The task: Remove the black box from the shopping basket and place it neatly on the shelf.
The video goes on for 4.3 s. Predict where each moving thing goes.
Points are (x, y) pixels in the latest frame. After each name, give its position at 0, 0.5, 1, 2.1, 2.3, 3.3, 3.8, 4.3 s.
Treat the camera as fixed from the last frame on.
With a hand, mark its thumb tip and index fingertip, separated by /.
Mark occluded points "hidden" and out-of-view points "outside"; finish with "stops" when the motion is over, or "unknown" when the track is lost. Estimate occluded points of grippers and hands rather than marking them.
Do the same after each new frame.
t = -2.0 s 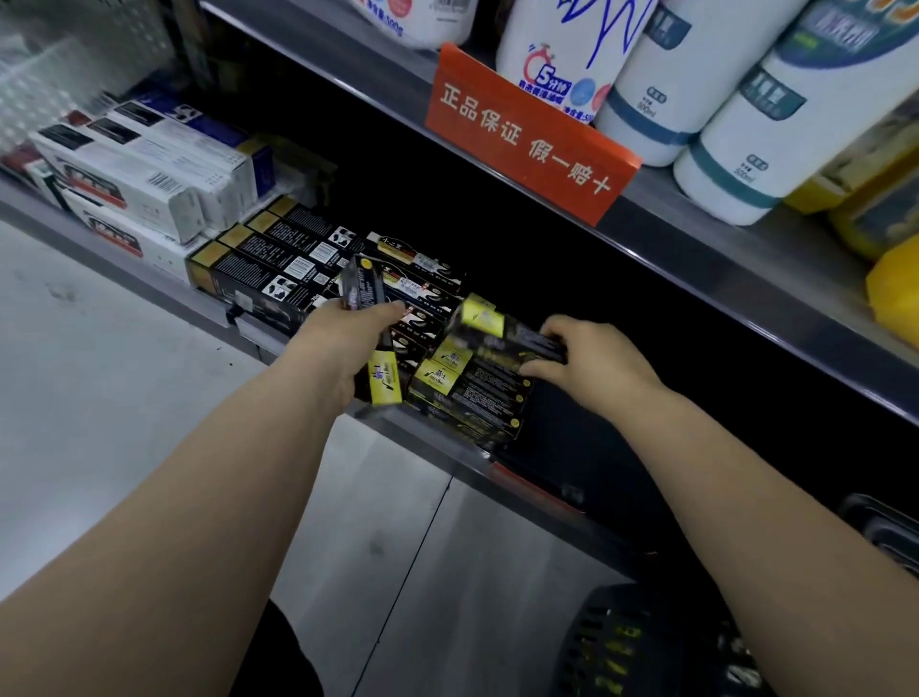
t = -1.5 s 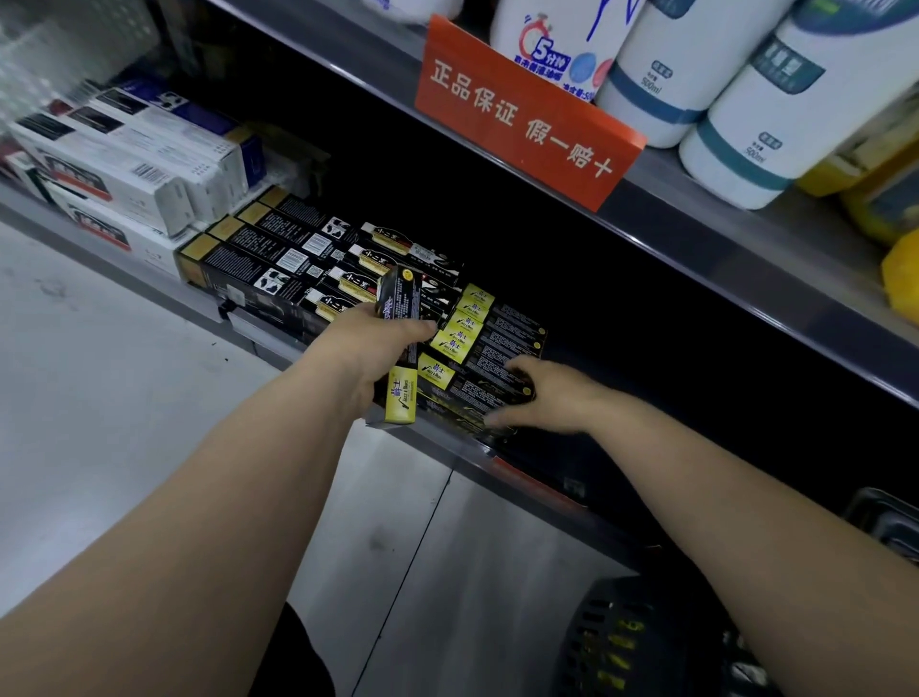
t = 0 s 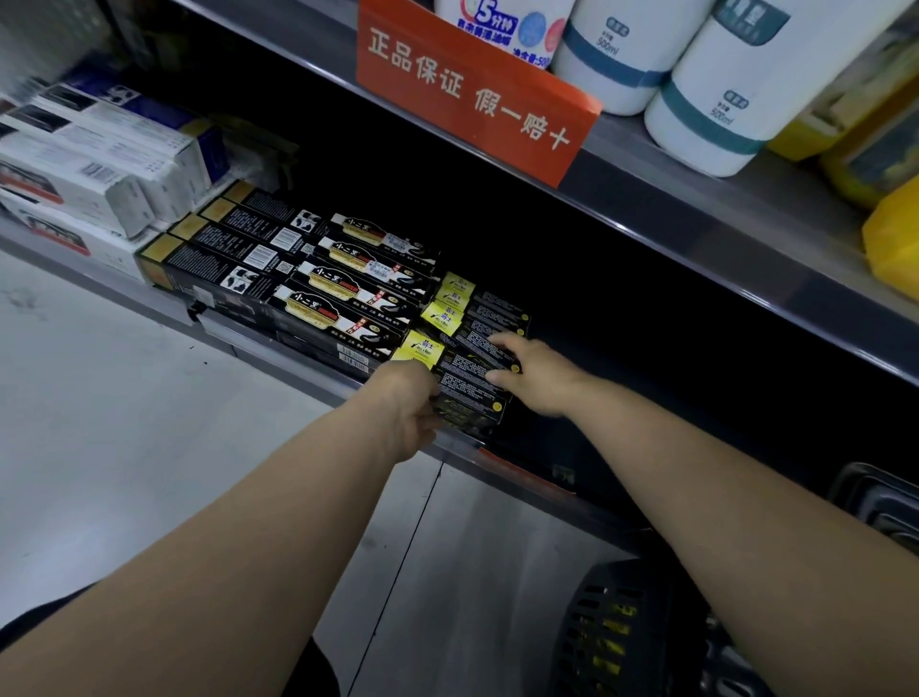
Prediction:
black and yellow box: (471, 335) (468, 340) (485, 355) stops
black and yellow box: (452, 371) (461, 364) (475, 373) stops
left hand: (425, 402)/(444, 398) (440, 391)/(453, 387) (763, 486)/(755, 463) outside outside outside outside outside
right hand: (484, 369)/(487, 332) (489, 370)/(493, 323) (802, 516)/(813, 466) outside (847, 667)/(818, 648) outside/(752, 692) outside outside

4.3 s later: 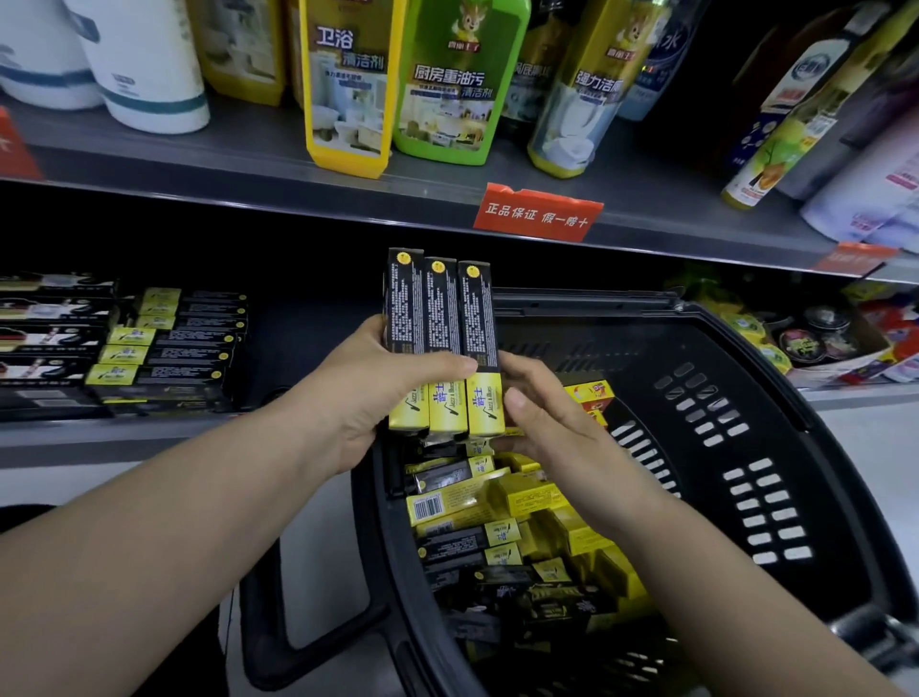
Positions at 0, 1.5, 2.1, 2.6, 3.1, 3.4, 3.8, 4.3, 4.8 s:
black and yellow box: (406, 341) (166, 339) outside outside (10, 360) (9, 365) (27, 357) (40, 357) (52, 353)
black and yellow box: (444, 345) (239, 338) (34, 379) (46, 367) (73, 350) (68, 354) (88, 348) (99, 348) (192, 264)
black and yellow box: (481, 348) (283, 336) (68, 371) (77, 352) (114, 339) (176, 282) (195, 306) (173, 304) (179, 305)
black and yellow box: hidden (324, 345) (183, 287) (182, 339) (154, 336) (133, 334) stops
left hand: (482, 380)/(448, 329) (247, 368)/(259, 340) (52, 380)/(2, 371) (58, 360)/(18, 356) (84, 357)/(66, 341) (84, 351)/(52, 341) (98, 350)/(65, 338) (108, 349)/(80, 341) (81, 330)/(80, 343)
right hand: (505, 388)/(479, 351) (303, 315)/(293, 278) (198, 267)/(225, 270) (178, 326)/(210, 312) (78, 283)/(108, 282) (170, 243)/(172, 249) (203, 295)/(207, 298) (155, 304)/(155, 275) (189, 225)/(204, 236)

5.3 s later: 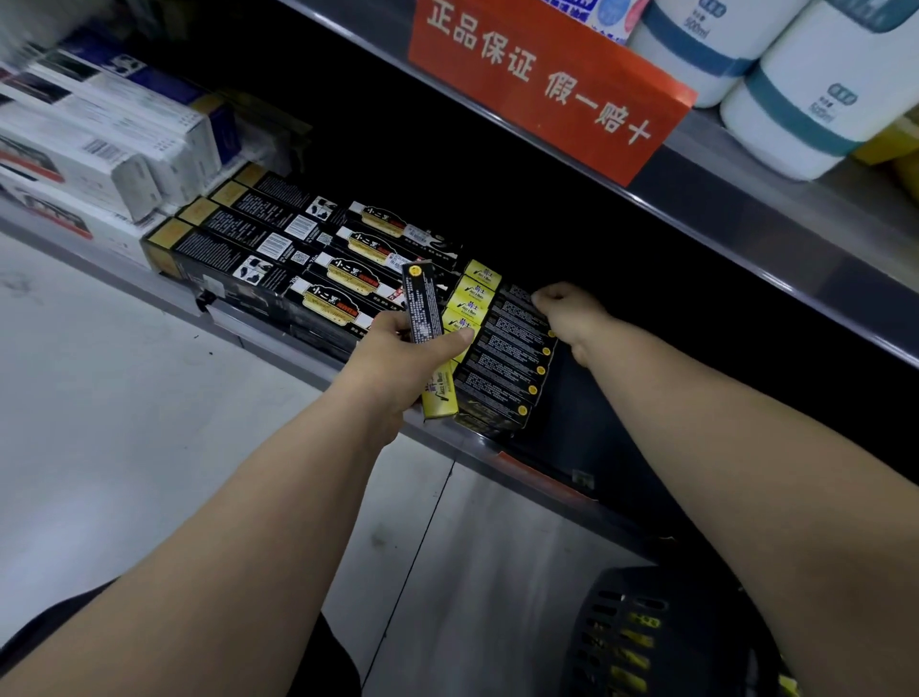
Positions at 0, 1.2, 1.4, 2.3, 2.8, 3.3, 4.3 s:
black and yellow box: (429, 339) (545, 257) (513, 278) (521, 282) stops
left hand: (472, 330)/(441, 321) (493, 392)/(474, 337) (489, 402)/(474, 348) (669, 418)/(681, 401) outside outside outside
right hand: (531, 291)/(532, 293) (566, 278)/(569, 253) (540, 284)/(529, 264) (650, 383)/(636, 368) outside outside outside

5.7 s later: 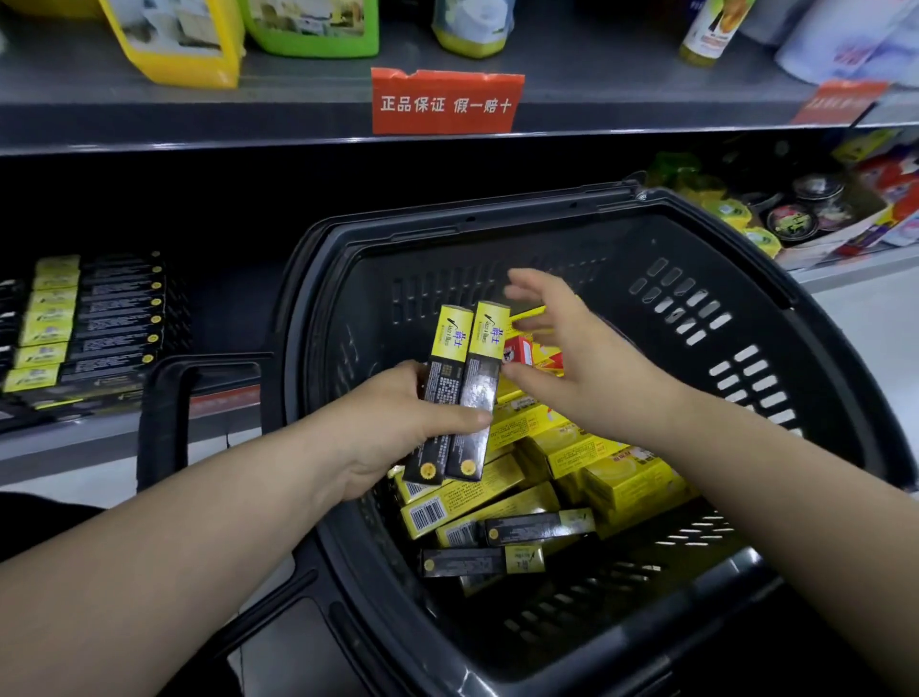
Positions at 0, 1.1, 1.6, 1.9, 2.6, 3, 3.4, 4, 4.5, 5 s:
black and yellow box: (438, 391) (435, 389) (396, 368) (407, 376) (407, 369) (411, 374) (421, 387) (306, 356) (121, 381) outside
black and yellow box: (478, 391) (471, 374) (434, 343) (444, 353) (442, 343) (449, 354) (463, 371) (356, 326) (166, 336) outside
black and yellow box: (537, 526) (519, 350) (484, 345) (485, 331) (477, 349) (485, 373) (495, 398) (384, 338) (173, 331) outside
black and yellow box: (482, 560) (482, 560) (482, 560) (482, 560) (482, 560) (482, 560) (473, 551) (499, 323) (264, 303) (41, 323)
left hand: (489, 428)/(480, 390) (489, 395)/(469, 370) (470, 333)/(471, 344) (480, 357)/(473, 346) (478, 349)/(462, 334) (486, 382)/(461, 343) (502, 404)/(477, 352) (391, 355)/(409, 334) (167, 317)/(213, 321) outside/(28, 369)
right hand: (497, 367)/(502, 267) (529, 341)/(519, 298) (509, 329)/(481, 290) (475, 350)/(501, 277) (484, 318)/(464, 310) (493, 385)/(477, 403) (522, 559)/(504, 523) (498, 242)/(460, 276) (206, 260)/(234, 273) (8, 386)/(54, 358)

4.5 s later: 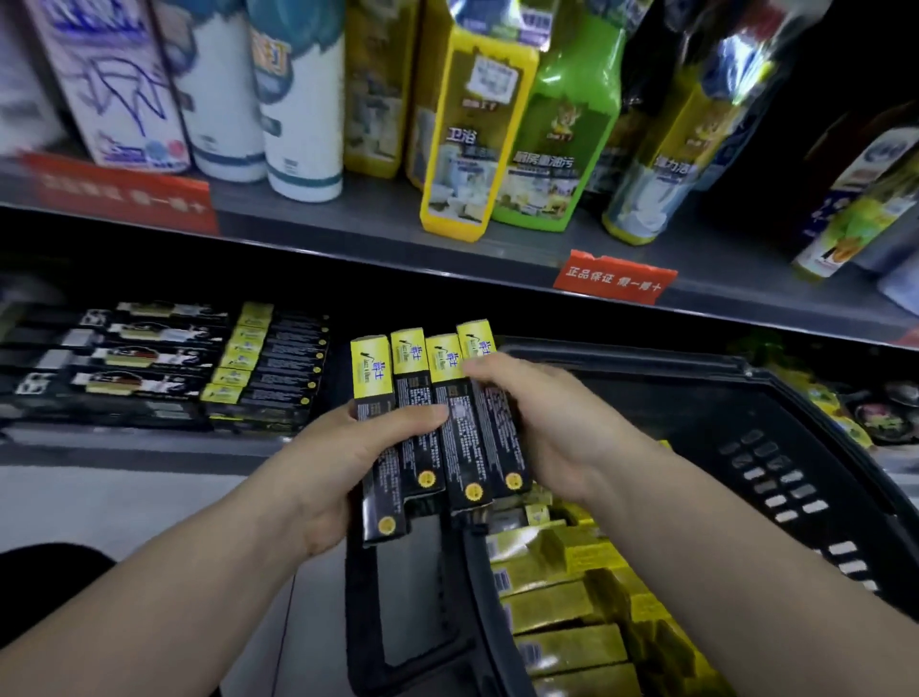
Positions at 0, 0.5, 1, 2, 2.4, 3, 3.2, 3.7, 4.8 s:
black and yellow box: (378, 438) (213, 427) (89, 422) (141, 402) (164, 416) (181, 419) (187, 415) (188, 390) (208, 368)
black and yellow box: (416, 414) (229, 399) (91, 390) (136, 372) (163, 387) (184, 389) (188, 387) (198, 340) hidden
black and yellow box: (458, 423) (279, 398) (135, 382) (177, 357) (256, 340) (263, 349) stops
black and yellow box: (492, 410) (307, 375) (240, 367) (252, 374) (256, 377) (257, 378) (257, 376) hidden hidden
left hand: (468, 416)/(417, 401) (262, 398)/(276, 400) (126, 381)/(91, 388) (166, 366)/(161, 367) (192, 381)/(166, 385) (210, 387)/(185, 390) (216, 388)/(197, 390) (192, 352)/(200, 360) (199, 347)/(214, 370)
right hand: (457, 368)/(452, 374) (283, 415)/(295, 397) (257, 388)/(256, 353) (173, 387)/(168, 350) (270, 346)/(264, 323) (284, 404)/(274, 348) (266, 397)/(274, 348) (225, 369)/(219, 342) (192, 392)/(191, 361)

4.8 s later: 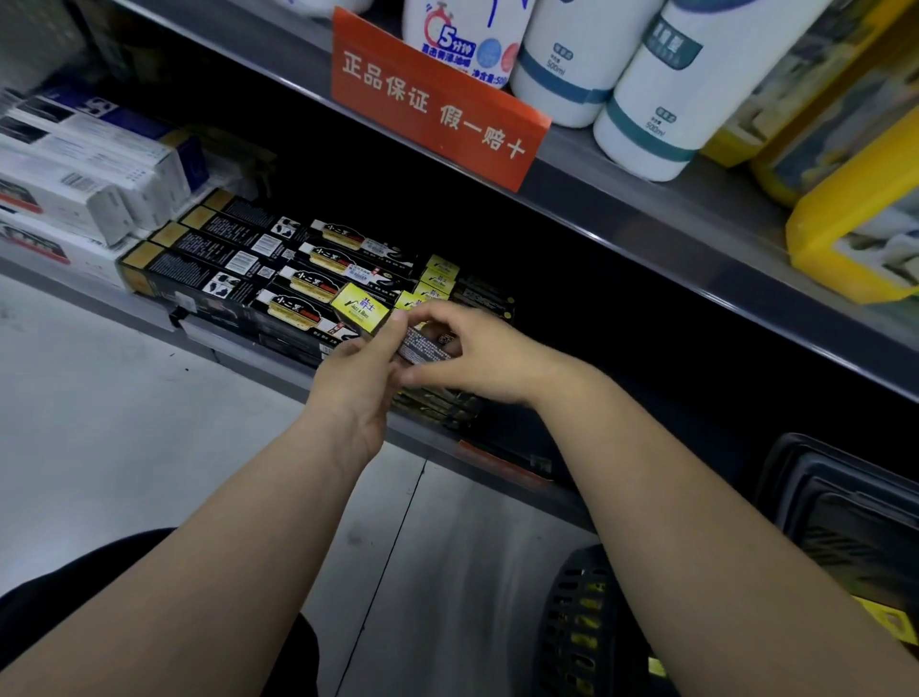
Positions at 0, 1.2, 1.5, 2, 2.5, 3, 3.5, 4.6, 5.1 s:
black and yellow box: (393, 331) (435, 359) stops
black and yellow box: hidden hidden hidden hidden hidden (871, 671) (910, 656) (910, 695) (847, 632)
black and yellow box: hidden hidden hidden hidden hidden hidden hidden outside (909, 660)
black and yellow box: hidden hidden hidden hidden hidden hidden (742, 676) (742, 676) (646, 629)
left hand: (403, 311)/(397, 334) (453, 382)/(430, 338) (483, 382)/(473, 335) (866, 618)/(882, 596) outside outside/(869, 585) outside/(897, 655) outside outside/(854, 574)
right hand: (391, 370)/(390, 325) (471, 320)/(474, 289) (499, 322)/(505, 303) (833, 545)/(839, 527) (728, 626)/(713, 583) (865, 692)/(869, 642) (712, 602)/(699, 543) outside (640, 647)/(631, 582)

